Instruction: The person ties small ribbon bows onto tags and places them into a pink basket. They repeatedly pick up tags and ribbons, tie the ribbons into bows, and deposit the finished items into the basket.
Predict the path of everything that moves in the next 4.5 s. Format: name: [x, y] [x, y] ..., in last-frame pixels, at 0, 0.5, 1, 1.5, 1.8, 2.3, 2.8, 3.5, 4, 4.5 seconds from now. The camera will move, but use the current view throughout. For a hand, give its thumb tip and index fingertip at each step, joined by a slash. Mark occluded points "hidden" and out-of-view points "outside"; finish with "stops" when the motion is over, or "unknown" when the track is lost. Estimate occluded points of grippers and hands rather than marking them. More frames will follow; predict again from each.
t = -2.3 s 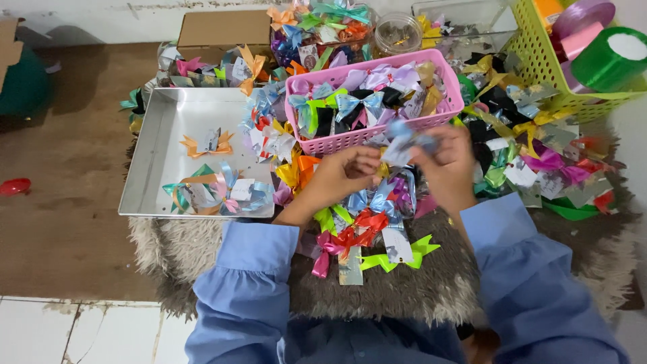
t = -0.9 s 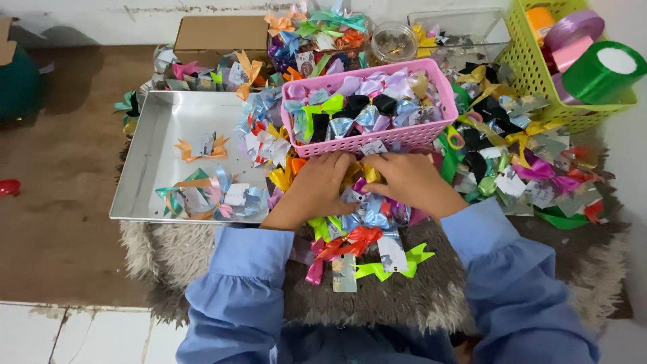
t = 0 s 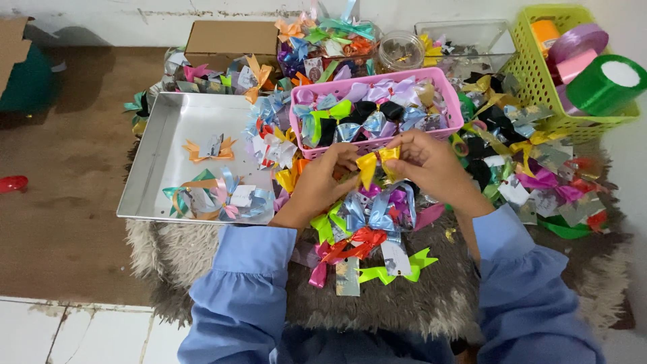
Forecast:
yellow ribbon bow: [378, 163] [473, 89] [498, 111] stops
magenta bow with tag: [372, 190] [370, 188] [384, 172] [387, 151] [385, 141] [441, 100] [427, 118] [419, 122] [417, 113] [417, 113]
light blue bow with tag: [372, 210] [372, 210] [372, 210] [372, 210] [372, 210] [372, 210] [372, 210] [374, 207] [374, 168] [391, 165]
left hand: [359, 180]/[356, 150] [363, 201]/[368, 170] [366, 185]/[371, 166] [370, 179]/[362, 146] [369, 176]/[368, 161] [372, 205]/[379, 188] [371, 198]/[376, 188] [361, 212]/[381, 204] [361, 177]/[365, 162] [361, 179]/[365, 159]
right hand: [390, 167]/[389, 148] [492, 92]/[498, 93] [425, 153]/[425, 135] [407, 154]/[405, 141] [400, 154]/[404, 135] [460, 110]/[463, 90] [447, 110]/[439, 109] [425, 138]/[427, 133] [399, 164]/[408, 149] [419, 148]/[399, 149]

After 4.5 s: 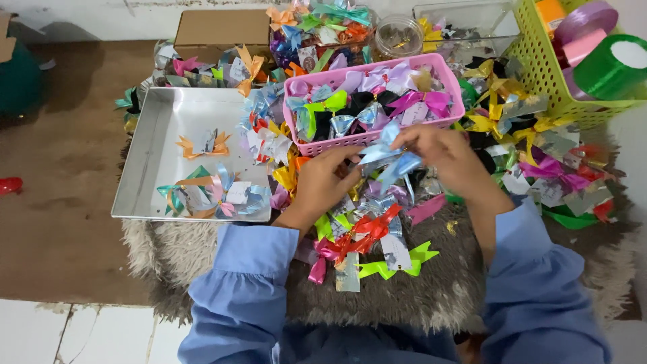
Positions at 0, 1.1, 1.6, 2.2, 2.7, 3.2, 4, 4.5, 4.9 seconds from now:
light blue bow with tag: [388, 157] [416, 110] [429, 99] [421, 113] stops
loose light blue ribbon: hidden hidden hidden hidden hidden [377, 160] [500, 92] [521, 134] [521, 134]
light blue bow with red center and tag: hidden hidden hidden hidden hidden hidden [383, 200] [380, 192] [379, 168]
left hand: [360, 170]/[363, 151] [361, 179]/[370, 165] [361, 179]/[370, 165] [359, 177]/[369, 162] [371, 196]/[376, 185] [365, 169]/[366, 140] [372, 189]/[374, 169] [370, 181]/[371, 179] [365, 165]/[366, 160]
right hand: [418, 137]/[398, 139] [439, 101]/[429, 107] [456, 95]/[443, 97] [450, 106]/[432, 100] [439, 109]/[432, 106] [392, 159]/[390, 134] [543, 82]/[529, 68] [471, 106]/[464, 94] [397, 170]/[389, 149]

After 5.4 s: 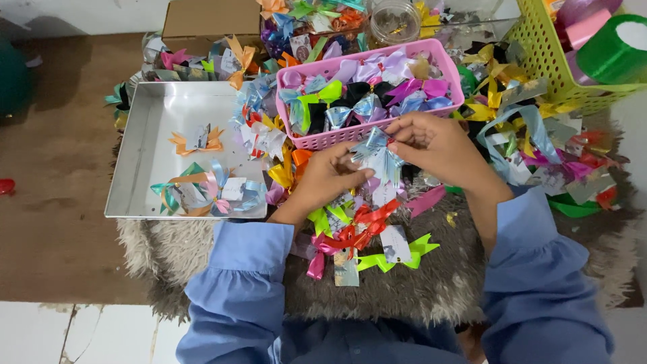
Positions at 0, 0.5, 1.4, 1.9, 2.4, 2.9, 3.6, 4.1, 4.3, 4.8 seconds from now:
light blue bow with red center and tag: [376, 152] [368, 163] [355, 149] [348, 141] [343, 139] [344, 139] [345, 135] [334, 132] [322, 126] [350, 101]
lime green and pink scissors: [459, 123] [459, 123] [459, 123] [459, 123] [459, 123] [459, 115] [537, 54] [396, 165] [392, 176] [392, 186]
left hand: [369, 176]/[367, 150] [373, 174]/[372, 144] [356, 154]/[354, 132] [350, 148]/[347, 129] [343, 141]/[340, 123] [335, 140]/[343, 119] [339, 139]/[341, 122] [337, 138]/[321, 117] [323, 132]/[308, 119] [351, 106]/[342, 92]
right hand: [393, 147]/[391, 126] [377, 166]/[371, 151] [461, 118]/[467, 109] [455, 121]/[468, 101] [455, 123]/[474, 97] [452, 123]/[474, 106] [503, 69]/[534, 50] [379, 184]/[386, 160] [403, 201]/[404, 156] [378, 130]/[385, 69]

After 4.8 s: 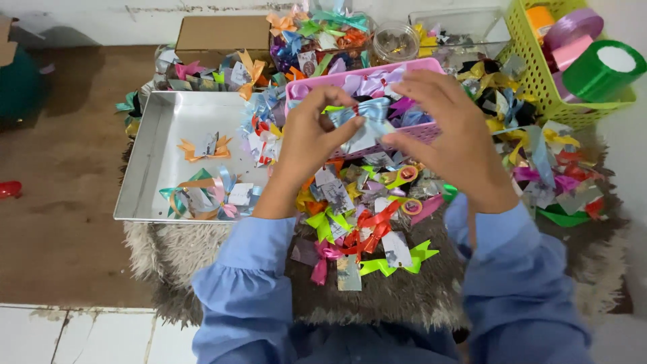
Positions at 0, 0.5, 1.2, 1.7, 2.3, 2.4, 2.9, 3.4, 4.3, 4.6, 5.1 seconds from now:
light blue bow with red center and tag: [360, 112] [378, 112] [378, 116] [373, 119] [379, 115] [379, 114] [380, 115] [383, 119] [396, 138] stops
left hand: [360, 117]/[351, 105] [380, 119]/[373, 102] [373, 123]/[372, 107] [370, 120]/[370, 113] [372, 128]/[369, 102] [372, 123]/[368, 102] [378, 119]/[373, 109] [382, 127]/[379, 107] [389, 143]/[377, 152] [373, 162]/[378, 151] [379, 157]/[386, 135]
right hand: [385, 139]/[392, 84] [389, 113]/[382, 96] [385, 112]/[384, 109] [379, 114]/[379, 115] [381, 113]/[386, 110] [382, 116]/[388, 107] [385, 110]/[387, 105] [394, 113]/[396, 116] [407, 129]/[409, 132] [411, 134]/[416, 145] [403, 143]/[411, 140]

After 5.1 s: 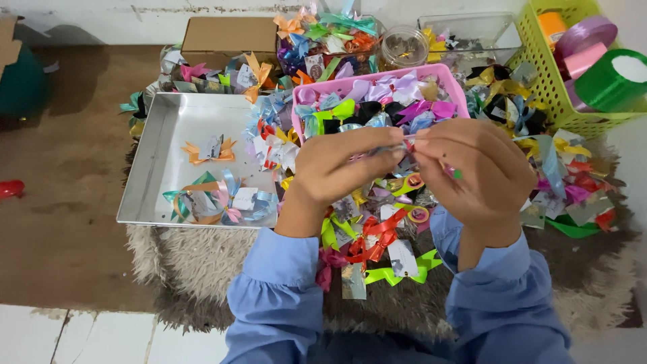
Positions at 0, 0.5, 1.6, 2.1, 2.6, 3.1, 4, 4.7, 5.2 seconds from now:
light blue bow with red center and tag: [407, 144] [408, 142] [394, 124] [390, 125] [395, 145] [394, 142] [383, 137] [396, 128] [395, 125]
left hand: [388, 161]/[396, 138] [401, 146]/[401, 133] [393, 127]/[396, 116] [386, 131]/[393, 115] [393, 142]/[401, 133] [391, 141]/[396, 123] [381, 140]/[377, 120] [399, 125]/[403, 115] [390, 121]/[390, 106]
right hand: [415, 148]/[424, 145] [432, 140]/[428, 133] [404, 125]/[406, 113] [403, 119]/[399, 121] [414, 130]/[403, 133] [404, 123]/[398, 128] [395, 128]/[390, 134] [408, 123]/[407, 123] [406, 119]/[405, 117]

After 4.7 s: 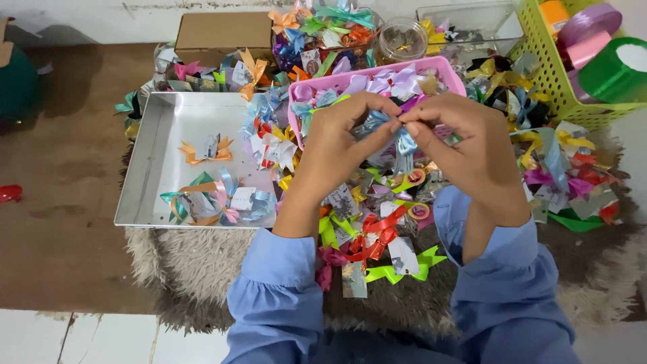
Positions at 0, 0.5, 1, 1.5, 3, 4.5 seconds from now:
light blue bow with red center and tag: [394, 126] [393, 124] [386, 118] [395, 100] [368, 126] hidden
bright orange bow with tag: [319, 209] [319, 209] [319, 209] [319, 209] [319, 209] [372, 108]
left hand: [398, 124]/[402, 114] [389, 119]/[389, 104] [386, 113]/[386, 99] [387, 106]/[385, 88] [342, 150]/[347, 138] [363, 130]/[364, 94]
right hand: [407, 122]/[406, 121] [405, 118]/[403, 116] [396, 134]/[396, 113] [410, 112]/[416, 84] [376, 130]/[378, 120] [379, 133]/[382, 88]

